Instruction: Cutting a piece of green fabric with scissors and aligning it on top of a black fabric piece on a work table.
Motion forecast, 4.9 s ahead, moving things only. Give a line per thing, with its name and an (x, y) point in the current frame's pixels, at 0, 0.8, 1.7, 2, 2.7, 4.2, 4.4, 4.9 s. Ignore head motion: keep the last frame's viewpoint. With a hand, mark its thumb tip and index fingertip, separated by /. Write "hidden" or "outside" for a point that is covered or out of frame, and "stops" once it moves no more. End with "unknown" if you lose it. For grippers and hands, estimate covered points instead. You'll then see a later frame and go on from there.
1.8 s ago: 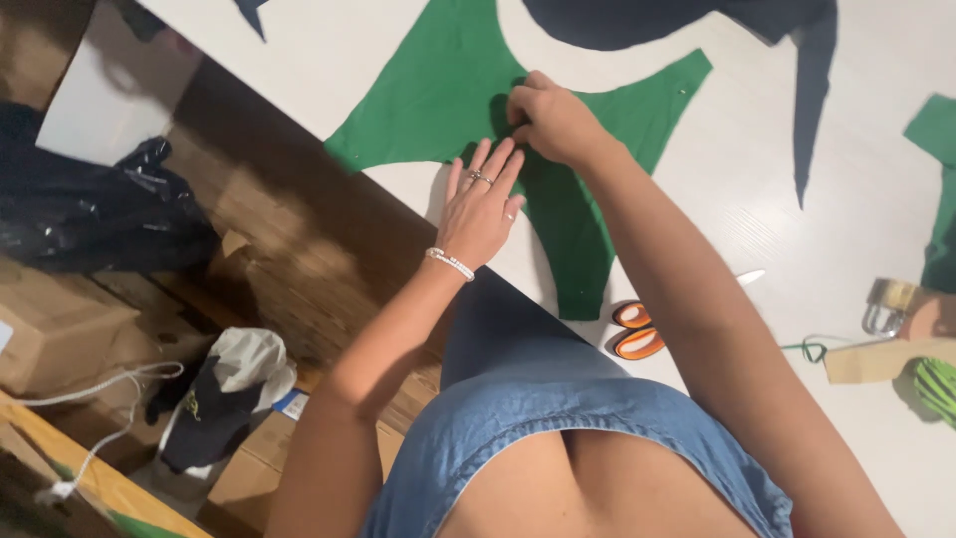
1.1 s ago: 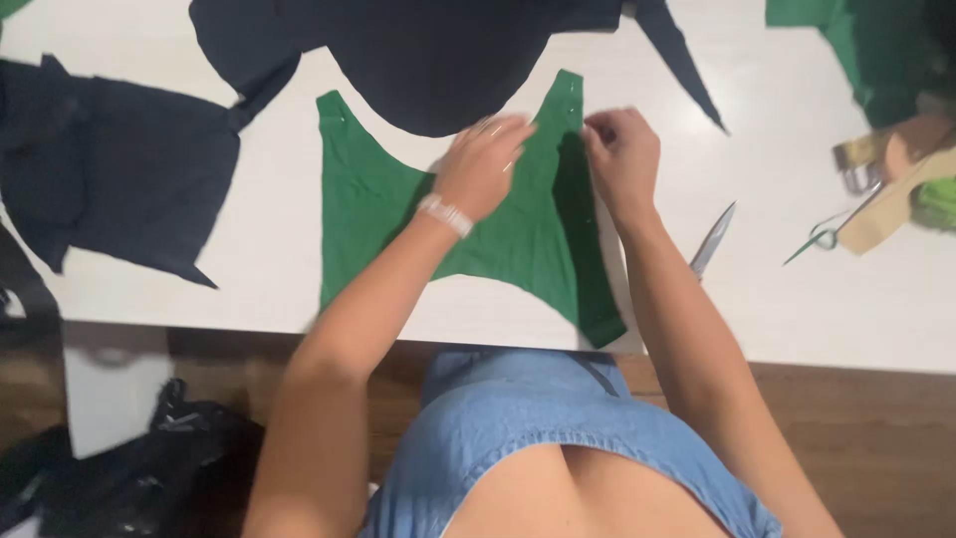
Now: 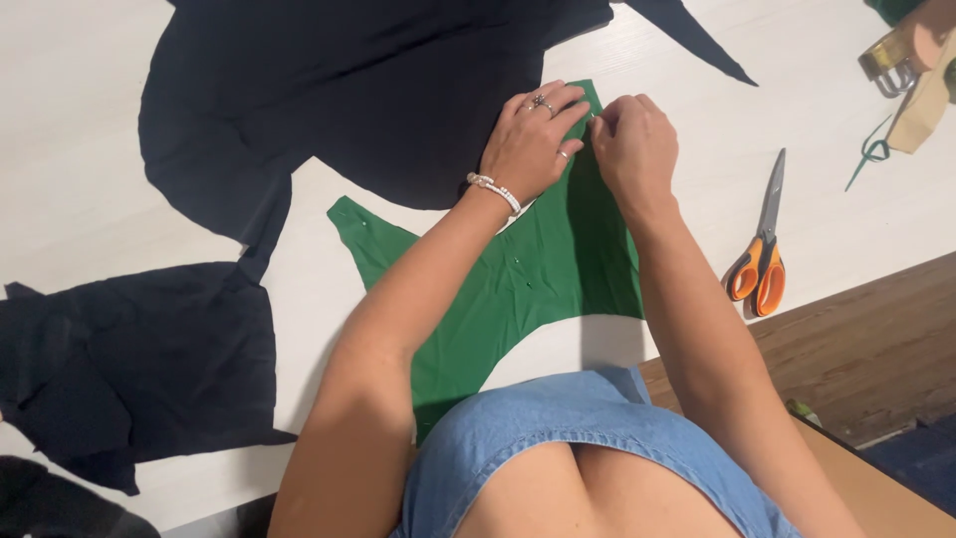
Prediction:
pinned green hourglass-shaped fabric: (515, 269) (515, 269) (513, 270) (520, 273) (580, 303) stops
left hand: (575, 145)/(588, 108) (572, 146)/(587, 107) (564, 132)/(584, 84) (567, 128)/(575, 87) (587, 104)/(594, 52) (633, 262)/(655, 227) (626, 263)/(656, 225) (619, 258)/(657, 223)
right hand: (601, 120)/(609, 127) (606, 135)/(609, 140) (594, 135)/(600, 137) (592, 127)/(598, 133) (837, 148)/(817, 143) (655, 264)/(662, 268) (651, 255)/(656, 261) (635, 252)/(643, 258)

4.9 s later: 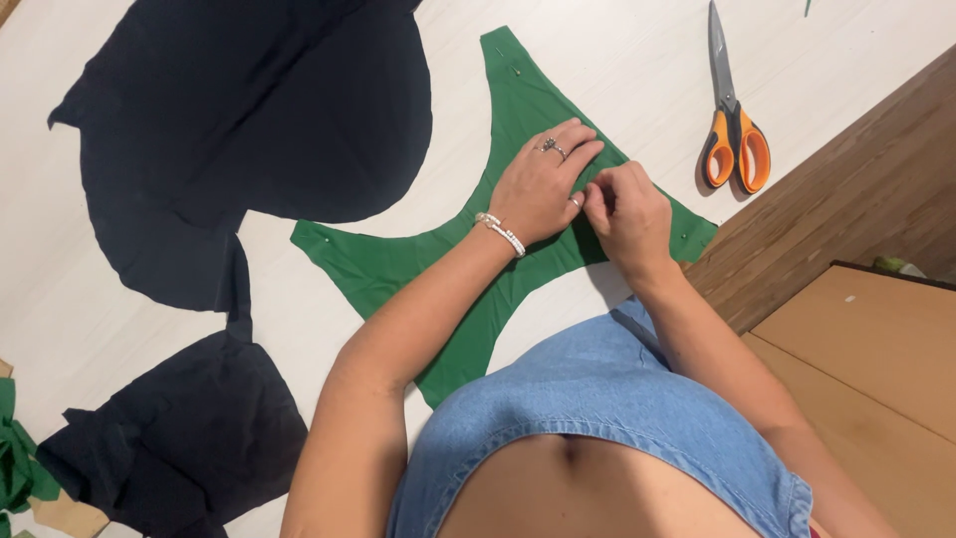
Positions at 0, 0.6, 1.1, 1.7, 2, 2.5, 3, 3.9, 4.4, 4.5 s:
pinned green hourglass-shaped fabric: (500, 269) (515, 254) (521, 232) (520, 236) (515, 237) (529, 252) (489, 244) (509, 234) (559, 238) (563, 234)
left hand: (581, 194)/(601, 145) (575, 161)/(597, 145) (611, 136)/(627, 149) (597, 145)/(614, 148) (592, 148)/(617, 143) (576, 133)/(576, 82) (604, 160)/(572, 91) (697, 247)/(711, 225) (701, 229)/(684, 231) (697, 231)/(684, 232)
right hand: (588, 184)/(599, 186) (591, 178)/(603, 184) (610, 184)/(612, 190) (603, 183)/(611, 194) (602, 173)/(609, 181) (767, 202)/(761, 192) (772, 196)/(753, 171) (710, 171)/(709, 183) (715, 221)/(711, 233) (709, 219)/(705, 230)

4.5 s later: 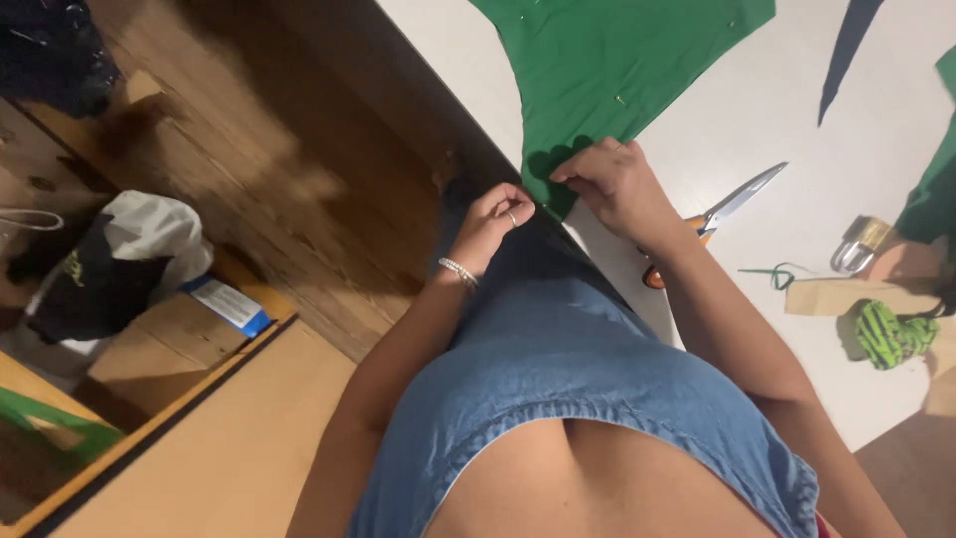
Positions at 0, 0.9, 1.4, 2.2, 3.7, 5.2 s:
pinned green hourglass-shaped fabric: (550, 22) (556, 43) (557, 43) (554, 30) (544, 0) (544, 0)
left hand: (532, 208)/(527, 201) (549, 207)/(544, 204) (535, 216)/(534, 211) (543, 210)/(540, 198) outside outside
right hand: (565, 182)/(556, 177) (543, 209)/(547, 197) (561, 170)/(559, 172) (549, 180)/(555, 175) unknown

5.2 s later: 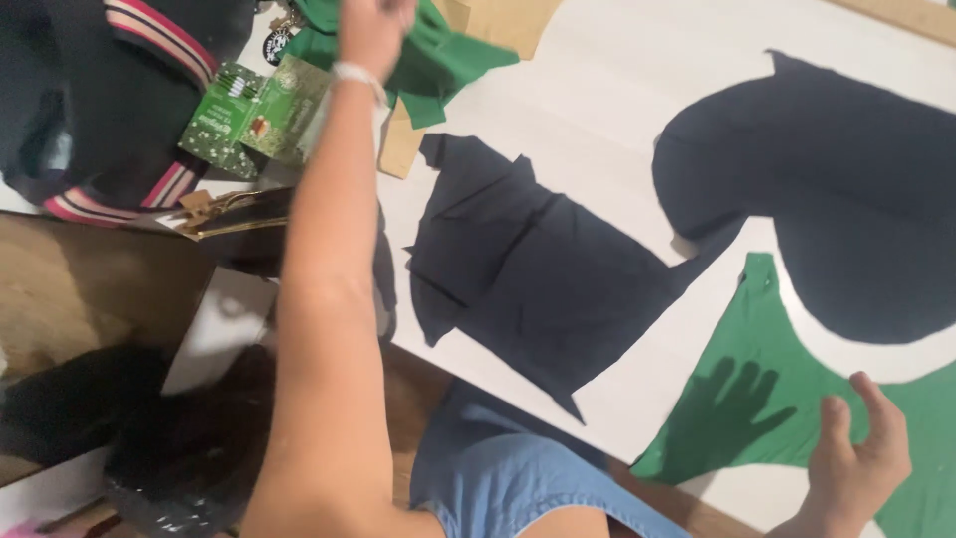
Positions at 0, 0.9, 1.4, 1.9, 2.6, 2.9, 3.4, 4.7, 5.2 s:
small green fabric piece: (445, 63) (701, 249) (863, 252) outside (816, 270) (703, 217) (514, 158) (557, 62) (571, 65)
left hand: (406, 38)/(421, 40) (771, 202)/(875, 206) unknown
right hand: (836, 400)/(857, 377) (824, 277)/(856, 280) unknown

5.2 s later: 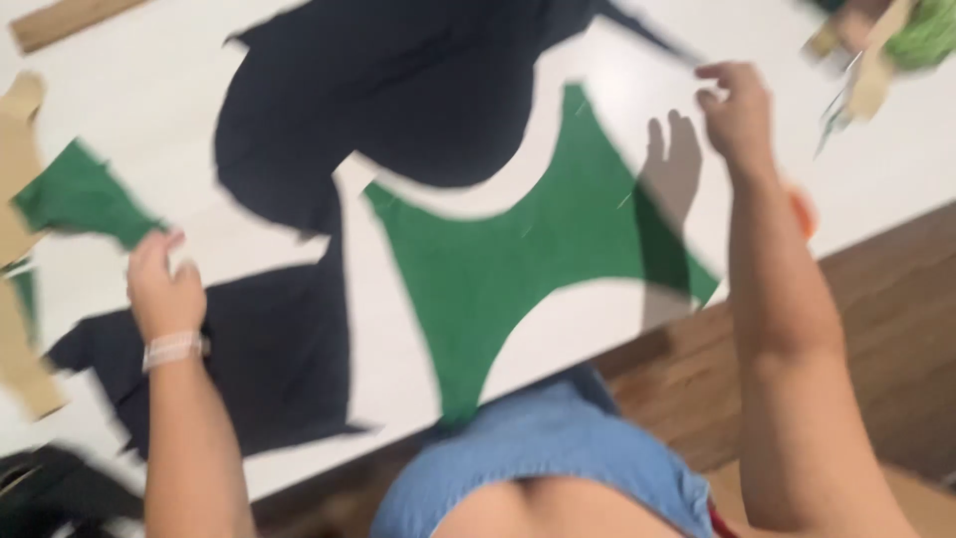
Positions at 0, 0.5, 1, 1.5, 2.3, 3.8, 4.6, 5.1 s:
large green bikini-shaped fabric panel: hidden outside (590, 12) (579, 113) (546, 102) outside (641, 11) (630, 17)
left hand: (182, 275)/(182, 241) (333, 291)/(336, 261) (657, 59)/outside outside outside/(611, 53) outside outside outside/(423, 12)
right hand: (700, 103)/(689, 80) outside (704, 12)/(695, 18) (694, 113)/(683, 92) (679, 89)/(665, 68) outside outside outside

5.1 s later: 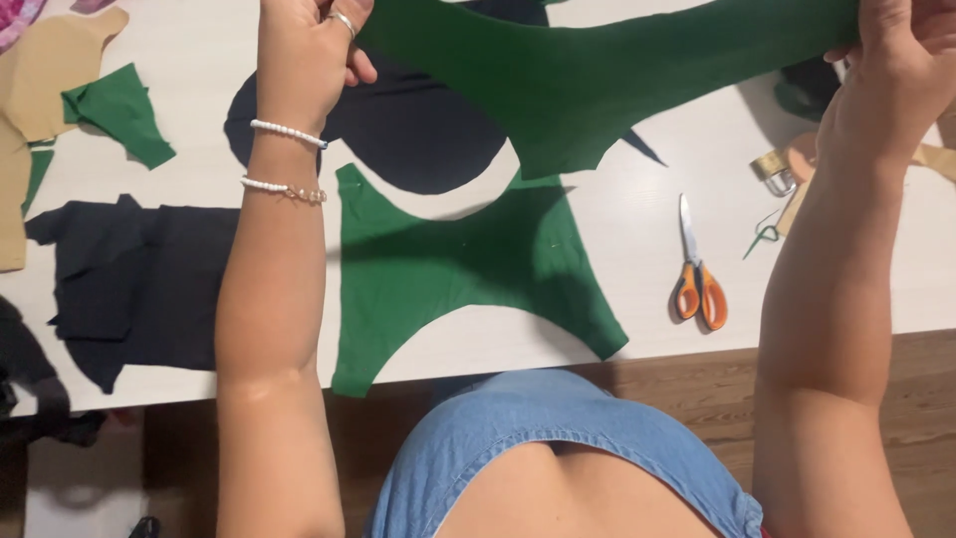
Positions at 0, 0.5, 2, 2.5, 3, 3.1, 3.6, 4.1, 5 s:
large green bikini-shaped fabric panel: (575, 87) (448, 161) (412, 110) (431, 99) stops
left hand: outside/(359, 17) (166, 65)/(155, 85) outside (295, 33)/(293, 30) (286, 28)/(281, 4) (272, 36)/(268, 11) (280, 201)/(290, 194) (298, 269)/(307, 258) (313, 240)/(317, 221)

